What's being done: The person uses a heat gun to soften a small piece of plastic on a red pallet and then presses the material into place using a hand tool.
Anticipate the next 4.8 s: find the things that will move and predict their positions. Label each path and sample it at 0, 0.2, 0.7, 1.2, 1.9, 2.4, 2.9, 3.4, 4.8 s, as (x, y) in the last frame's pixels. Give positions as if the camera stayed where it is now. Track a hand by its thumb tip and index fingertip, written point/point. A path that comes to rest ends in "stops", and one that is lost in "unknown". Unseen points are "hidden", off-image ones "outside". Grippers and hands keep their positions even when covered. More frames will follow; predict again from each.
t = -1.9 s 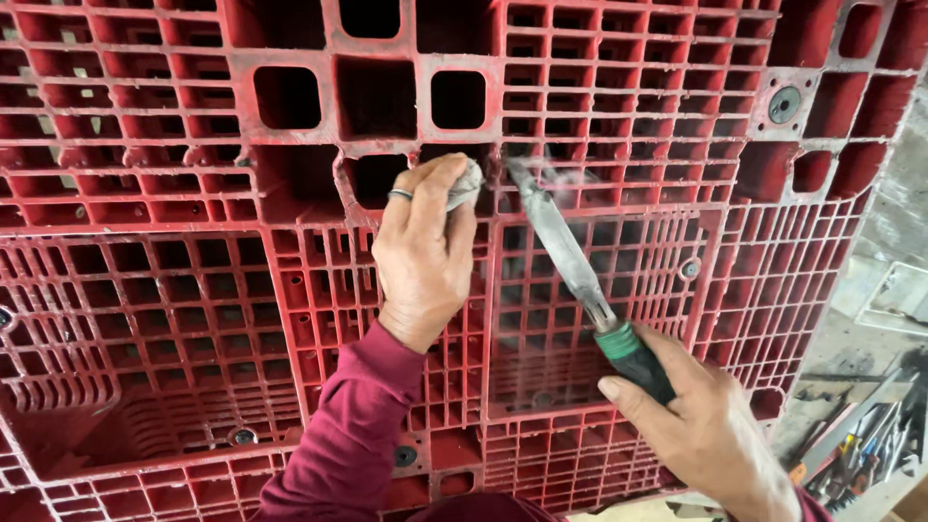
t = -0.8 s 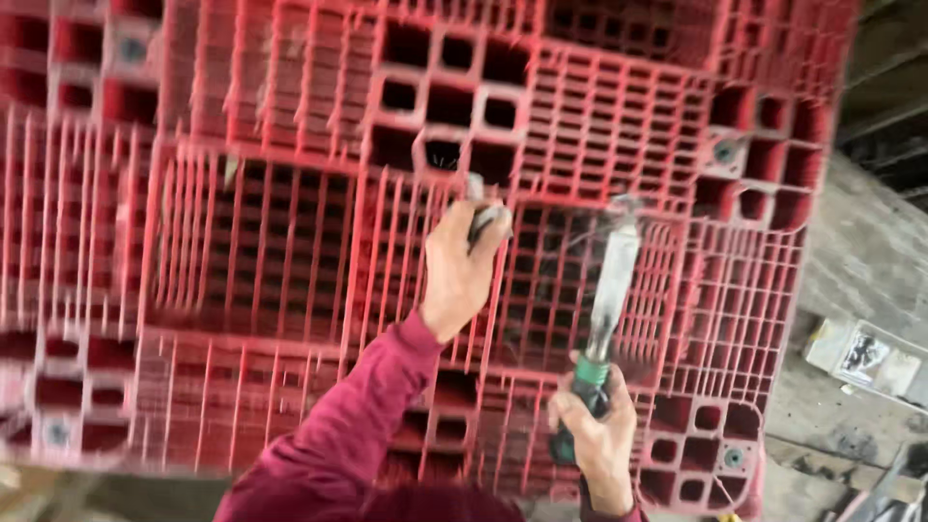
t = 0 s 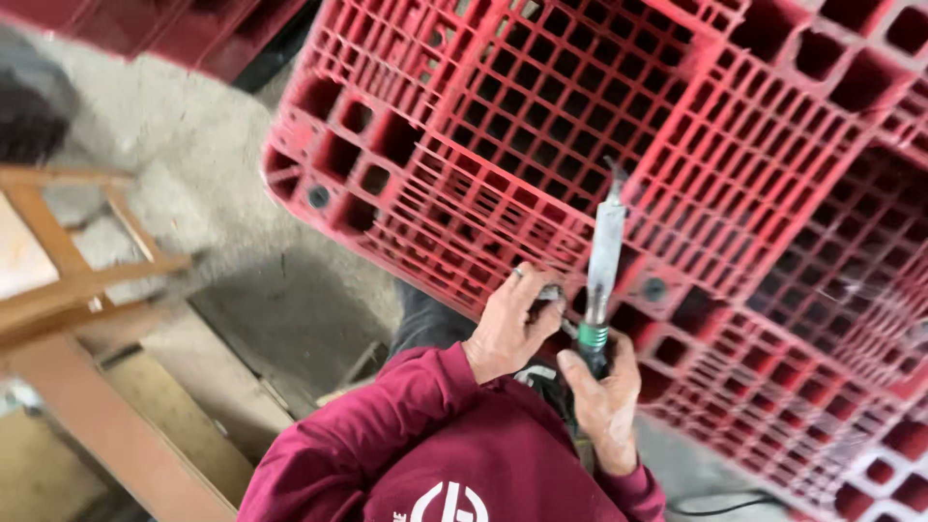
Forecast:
soldering iron with green and black handle: (597, 297) (545, 273) (463, 276) (422, 292) (302, 347) (353, 362) (344, 349) (353, 358) (328, 290)
small gray rag: (551, 297) (481, 278) (451, 259) (422, 243) (329, 221) (305, 259) (284, 292) (265, 321) (357, 250)
left hand: (561, 307)/(563, 280) (473, 287)/(483, 264) (438, 272)/(453, 236) (425, 250)/(433, 229) (323, 230)/(333, 231) (257, 407)/(275, 395) (285, 396)/(313, 390) (267, 334)/(289, 315) (353, 250)/(368, 249)
right hand: (567, 351)/(591, 334) (501, 314)/(524, 306) (414, 312)/(437, 308) (366, 312)/(395, 310) (246, 345)/(271, 349) (278, 389)/(303, 386) (298, 365)/(320, 361) (301, 371)/(327, 373) (299, 309)/(312, 299)

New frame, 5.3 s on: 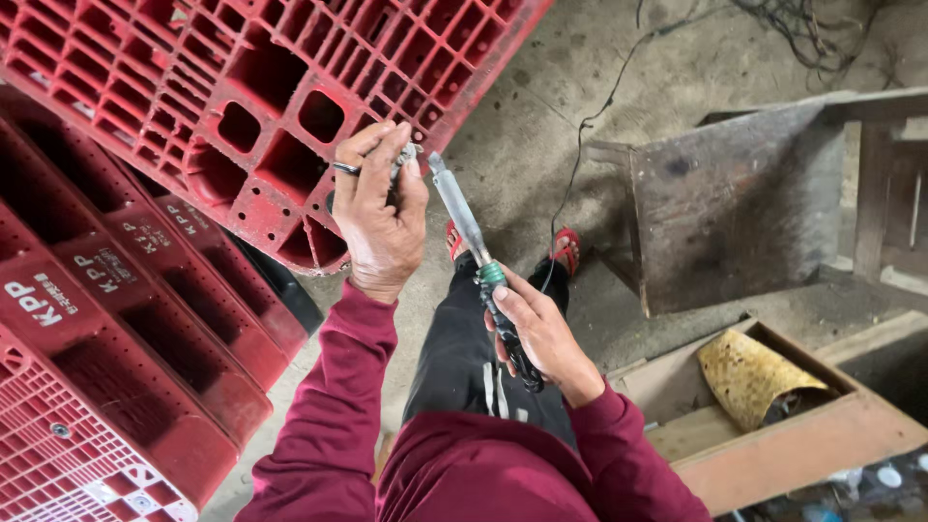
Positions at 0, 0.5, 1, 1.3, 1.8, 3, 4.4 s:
soldering iron with green and black handle: (480, 254) (481, 249) (478, 250) (482, 243) (491, 233) (498, 252) (501, 227)
left hand: (408, 162)/(403, 129) (409, 165)/(406, 133) (411, 163)/(409, 135) (415, 138)/(412, 107) (412, 155)/(408, 122) stops
right hand: (502, 289)/(488, 261) (500, 285)/(490, 258) (499, 284)/(484, 259) (501, 288)/(489, 261) (509, 273)/(510, 239) (522, 291)/(509, 269) (516, 268)/(519, 233)

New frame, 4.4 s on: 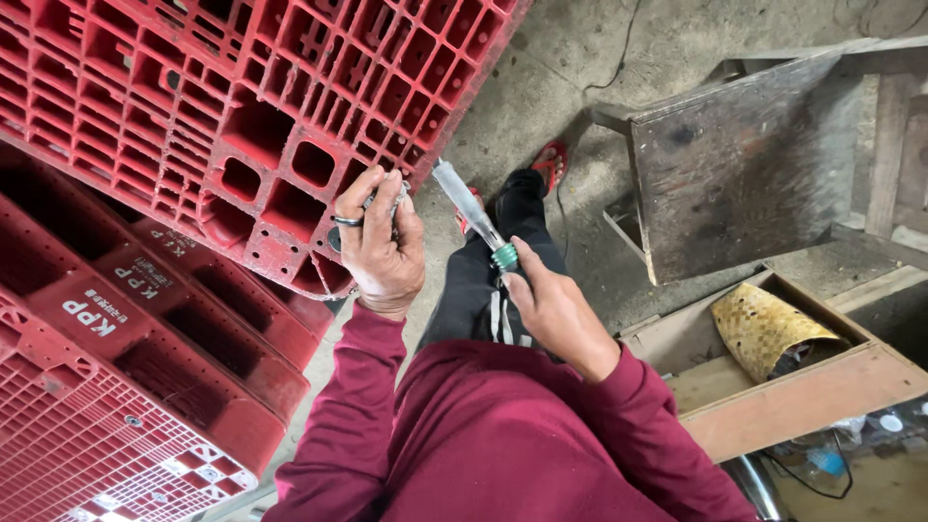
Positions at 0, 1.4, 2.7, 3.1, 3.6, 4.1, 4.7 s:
soldering iron with green and black handle: (493, 241) (484, 248) (534, 253) (573, 243) (693, 150) (624, 61) (610, 41)
small gray rag: (400, 194) (398, 195) hidden hidden (557, 173) outside outside
left hand: (401, 200)/(394, 174) (401, 200)/(396, 175) (472, 198)/(464, 178) (453, 177)/(446, 176) (561, 166)/(564, 144) outside outside
right hand: (509, 281)/(511, 243) (498, 286)/(500, 251) (539, 300)/(535, 271) (571, 296)/(571, 260) (674, 221)/(680, 174) (636, 109)/(606, 94) (636, 78)/(588, 71)

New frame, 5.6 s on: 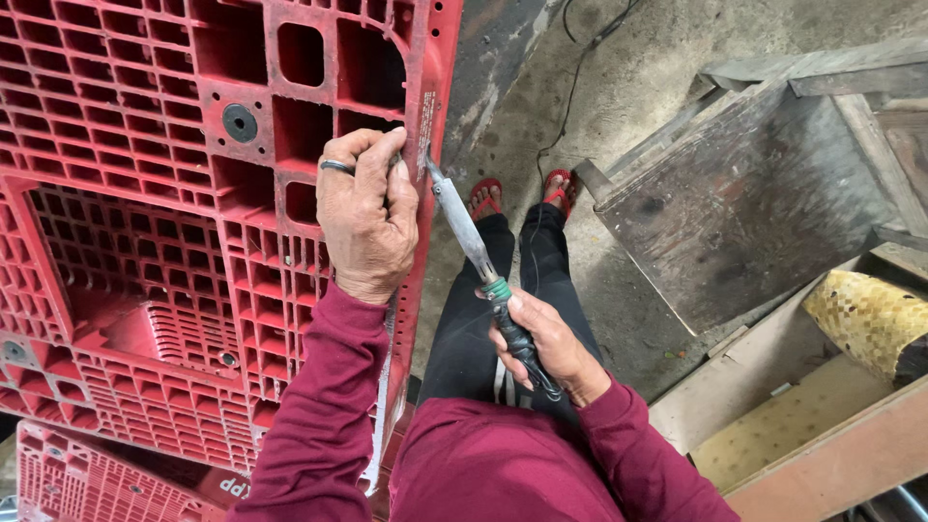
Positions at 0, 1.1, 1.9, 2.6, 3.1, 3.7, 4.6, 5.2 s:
right hand: (516, 298)/(482, 294) (526, 294)/(504, 303) (524, 295)/(494, 297) (521, 298)/(493, 300) (509, 311)/(481, 299) (514, 296)/(480, 296) (512, 305)/(476, 303) (513, 299)/(484, 289)

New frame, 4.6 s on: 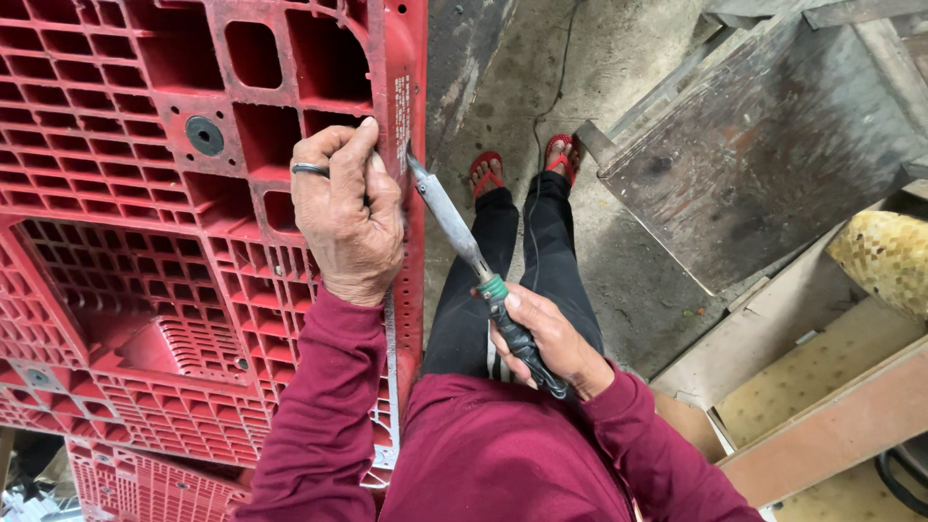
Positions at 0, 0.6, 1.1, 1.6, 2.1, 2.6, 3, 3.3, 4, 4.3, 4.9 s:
soldering iron with green and black handle: (483, 270) (484, 261) (487, 267) (483, 261) (483, 257) (485, 257) (484, 272) (483, 261) (554, 243) (626, 210) outside
small gray rag: hidden hidden hidden hidden hidden hidden hidden hidden (410, 107) (396, 70) outside
left hand: (371, 165)/(370, 124) (369, 164)/(371, 123) (369, 164)/(370, 123) (369, 163)/(371, 123) (371, 165)/(370, 124) (371, 161)/(369, 121) (369, 164)/(367, 123) (369, 163)/(366, 122) (464, 146)/(451, 141) (495, 246)/(499, 222) outside
right hand: (511, 294)/(476, 294) (513, 287)/(483, 278) (520, 288)/(480, 289) (512, 285)/(476, 284) (512, 282)/(476, 283) (514, 286)/(479, 286) (513, 296)/(477, 294) (511, 288)/(475, 285) (570, 293)/(540, 263) (634, 279)/(613, 244) outside

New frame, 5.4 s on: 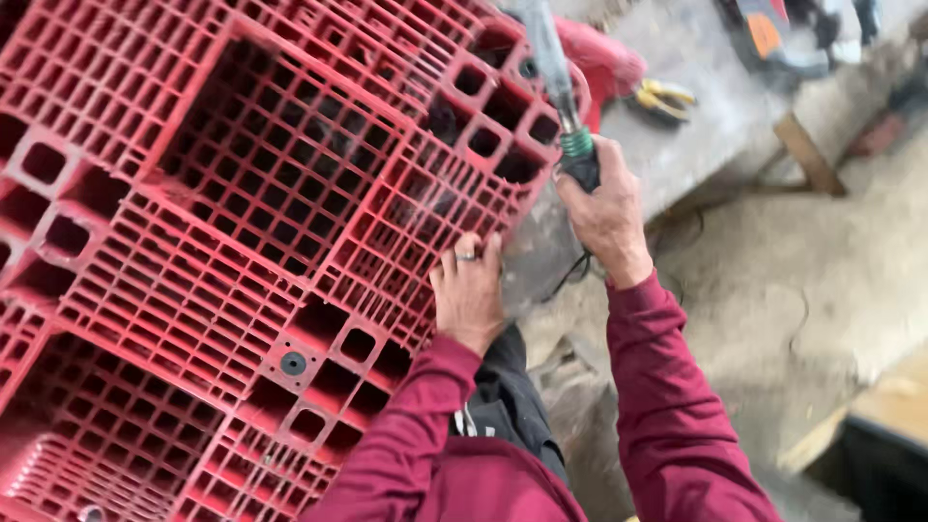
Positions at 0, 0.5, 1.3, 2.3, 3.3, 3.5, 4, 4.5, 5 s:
soldering iron with green and black handle: (568, 116) (500, 129) (486, 140) outside (438, 127) (388, 304) (347, 442) (337, 438) (417, 344)
small gray rag: hidden hidden hidden outside (462, 326) outside outside outside (423, 457)
red plastic pallet: (232, 239) (206, 294) (212, 271) (319, 207) (294, 362) (255, 437) (299, 380) (303, 372) (303, 372)
left hand: (492, 280)/(494, 241) (493, 270)/(492, 248) (503, 275)/(496, 249) outside (445, 331)/(415, 309) outside/(340, 504) outside (397, 506)/(383, 496) (430, 442)/(410, 433)
right hand: (563, 173)/(582, 143) (512, 180)/(522, 153) (515, 186)/(512, 153) outside (468, 168)/(455, 145) (419, 342)/(407, 317) (381, 470)/(368, 445) (373, 461)/(360, 444) (444, 379)/(437, 349)

